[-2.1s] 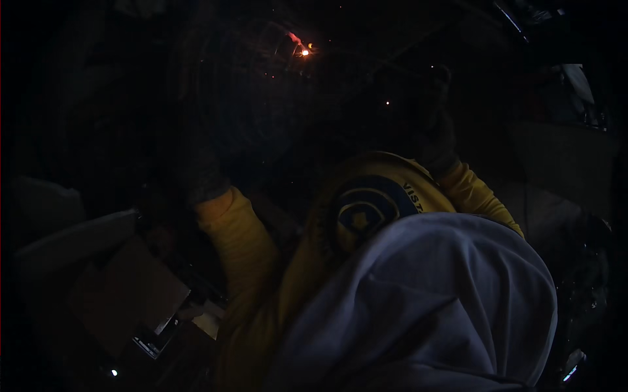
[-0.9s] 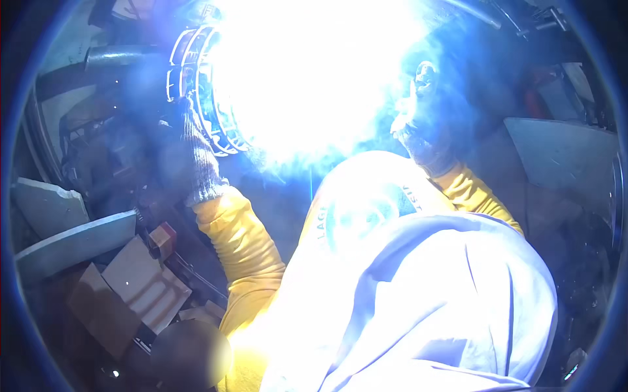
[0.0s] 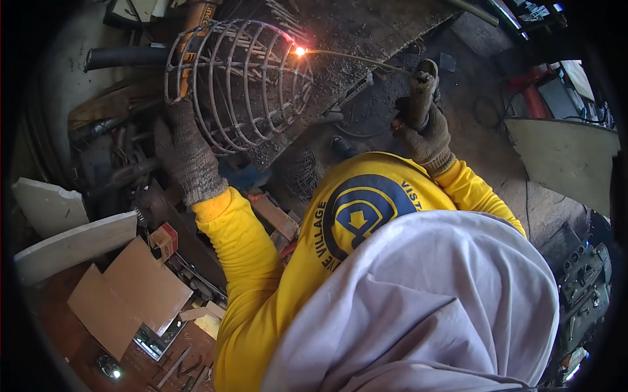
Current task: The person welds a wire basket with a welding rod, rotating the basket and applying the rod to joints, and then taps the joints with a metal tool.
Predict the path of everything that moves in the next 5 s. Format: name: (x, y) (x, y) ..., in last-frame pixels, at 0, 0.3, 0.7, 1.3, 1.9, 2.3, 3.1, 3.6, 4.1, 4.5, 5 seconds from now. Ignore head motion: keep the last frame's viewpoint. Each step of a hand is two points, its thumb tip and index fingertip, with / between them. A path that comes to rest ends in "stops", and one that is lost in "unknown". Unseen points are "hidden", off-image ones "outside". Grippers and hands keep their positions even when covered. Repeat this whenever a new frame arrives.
wire basket: (241, 84) (241, 84) (241, 86) (243, 84) (245, 86) (247, 87) (251, 88) (252, 90) (254, 91) stops
electrode holder with welding rod: (421, 95) (420, 94) (420, 95) (428, 92) (428, 95) (423, 96) (422, 96) (423, 102) (439, 105) (434, 105) (431, 109)
left hand: (179, 96)/(181, 99) (178, 98)/(181, 103) (163, 129)/(181, 108) (186, 107)/(172, 95) (169, 98)/(183, 103) (192, 102)/(185, 102) (179, 101)/(183, 102) unknown
right hand: (397, 125)/(402, 101) (394, 126)/(401, 101) (397, 126)/(400, 101) (399, 121)/(406, 99) (397, 123)/(404, 100) (393, 126)/(402, 102) (393, 127)/(402, 102) (398, 123)/(404, 88) (406, 131)/(413, 107) (403, 134)/(410, 110) (403, 138)/(408, 113)

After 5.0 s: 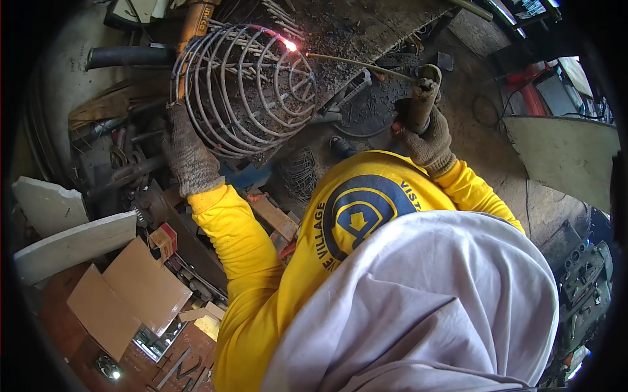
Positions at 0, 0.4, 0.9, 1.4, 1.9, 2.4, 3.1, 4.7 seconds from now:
electrode holder with welding rod: (424, 99) (424, 96) (419, 96) (414, 94) (418, 93) (420, 92) (414, 90) (414, 94)
left hand: (171, 105)/(181, 103) (171, 107)/(174, 110) (169, 106)/(177, 106) (172, 115)/(169, 117) (183, 104)/(176, 100) (171, 105)/(184, 94) (179, 120)/(165, 111) (170, 105)/(175, 103)
right hand: (397, 129)/(401, 103) (395, 126)/(399, 101) (395, 127)/(398, 99) (393, 123)/(397, 84) (399, 115)/(403, 92) (396, 123)/(400, 100) (391, 120)/(395, 95) (392, 124)/(395, 100)

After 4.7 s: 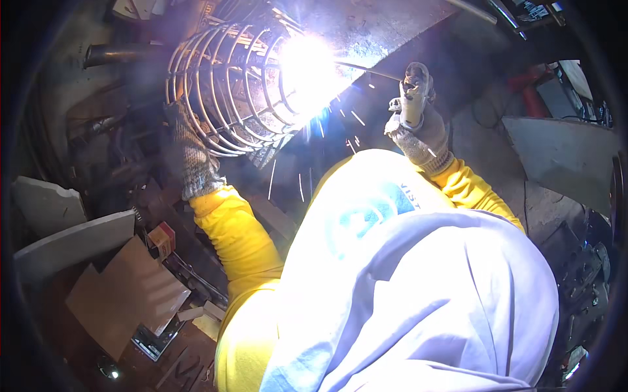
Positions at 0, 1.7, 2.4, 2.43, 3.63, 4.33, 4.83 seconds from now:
wire basket: (239, 88) (241, 88) (241, 86) (240, 86) (231, 94) (237, 104) (243, 108)
electrode holder with welding rod: (414, 95) (414, 95) (434, 92) (433, 92) (431, 95) (439, 88) (442, 83)
left hand: (170, 105)/(175, 102) (171, 120)/(172, 111) (180, 108)/(178, 99) (180, 108)/(178, 100) (167, 131)/(186, 110) (177, 144)/(191, 115) (183, 156)/(187, 130)
right hand: (391, 125)/(395, 102) (391, 123)/(393, 84) (402, 119)/(411, 96) (402, 119)/(411, 96) (400, 126)/(409, 99) (407, 113)/(413, 95) (408, 110)/(415, 91)

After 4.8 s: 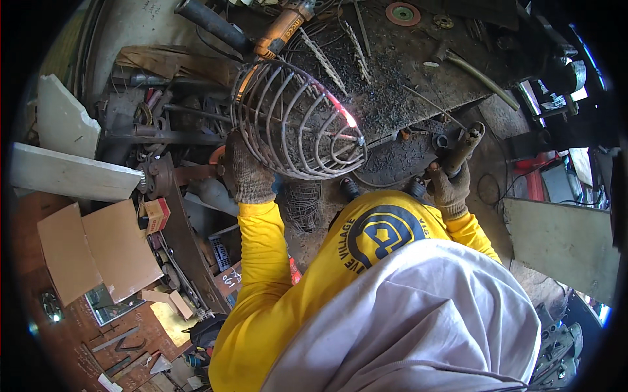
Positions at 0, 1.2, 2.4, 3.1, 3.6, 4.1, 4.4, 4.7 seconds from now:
wire basket: (296, 120) (319, 115) (332, 118) (340, 123) (321, 120) (319, 133) (315, 154) (319, 166)
electrode holder with welding rod: (463, 150) (468, 142) (493, 148) (487, 146) (553, 123) (566, 96) (551, 96) hidden
left hand: (227, 139)/(240, 117) (259, 129)/(249, 119) (260, 149)/(251, 133) (278, 129)/(269, 126) (260, 117)/(254, 115) (268, 137)/(264, 134) (268, 169)/(264, 164) (277, 186)/(277, 185)
right hand: (432, 165)/(440, 152) (440, 159)/(447, 149) (469, 164)/(472, 154) (463, 165)/(467, 152) (528, 132)/(532, 129) (583, 85)/(584, 102) (559, 79)/(565, 85) (545, 70)/(555, 70)

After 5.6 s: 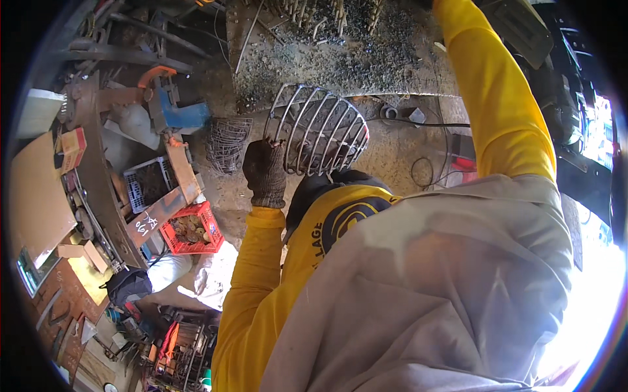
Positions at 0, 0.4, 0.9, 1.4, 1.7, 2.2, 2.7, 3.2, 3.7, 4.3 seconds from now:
wire basket: (316, 130) (321, 121) (319, 121) (320, 121) (320, 122) (320, 121) (319, 121) (320, 121) (316, 125) (299, 128)
metal chipping hammer: (435, 10) (442, 19) (378, 116) (399, 122) (396, 126) (389, 131) (354, 131) (374, 122) (433, 108) (426, 117)
left hand: (277, 145)/(271, 141) (282, 133)/(275, 131) (281, 135)/(279, 132) (284, 135)/(282, 135) (283, 134)/(283, 135) (281, 134)/(283, 136) (282, 134)/(282, 136) (281, 136)/(279, 134) (272, 142)/(265, 135) (249, 143)/(247, 133)
right hand: outside (438, 36)/(438, 26) (393, 155)/(395, 137) (399, 156)/(408, 132) (400, 155)/(409, 130) (397, 158)/(402, 134) (392, 158)/(388, 131) (394, 156)/(397, 128) (415, 146)/(411, 134) (410, 146)/(408, 140)

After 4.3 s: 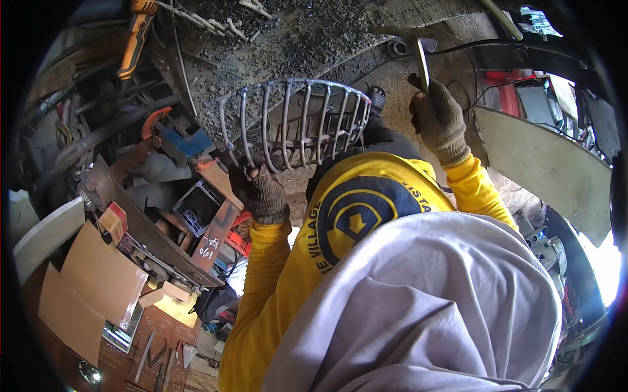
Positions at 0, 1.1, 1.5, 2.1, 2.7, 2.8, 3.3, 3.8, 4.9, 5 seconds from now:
wire basket: (293, 124) (309, 108) (309, 108) (314, 107) (315, 104) (313, 105) (311, 105) (318, 104) stops
metal chipping hammer: (421, 59) (368, 85) (362, 88) (344, 84) (341, 74) (321, 74) (296, 71) (382, 40) (401, 99) (407, 101)
left hand: (251, 164)/(246, 154) (271, 139)/(273, 138) (272, 138)/(273, 139) (279, 137)/(281, 136) (280, 133)/(283, 135) (280, 134)/(283, 136) (281, 135)/(285, 137) (285, 134)/(282, 133) (278, 137)/(281, 139) (280, 137)/(283, 139)
right hand: (417, 98)/(414, 90) (391, 122)/(386, 93) (387, 125)/(381, 95) (375, 115)/(367, 86) (366, 108)/(358, 74) (359, 104)/(350, 74) (344, 99)/(331, 69) (398, 87)/(394, 54) (415, 127)/(413, 100) (416, 128)/(414, 99)

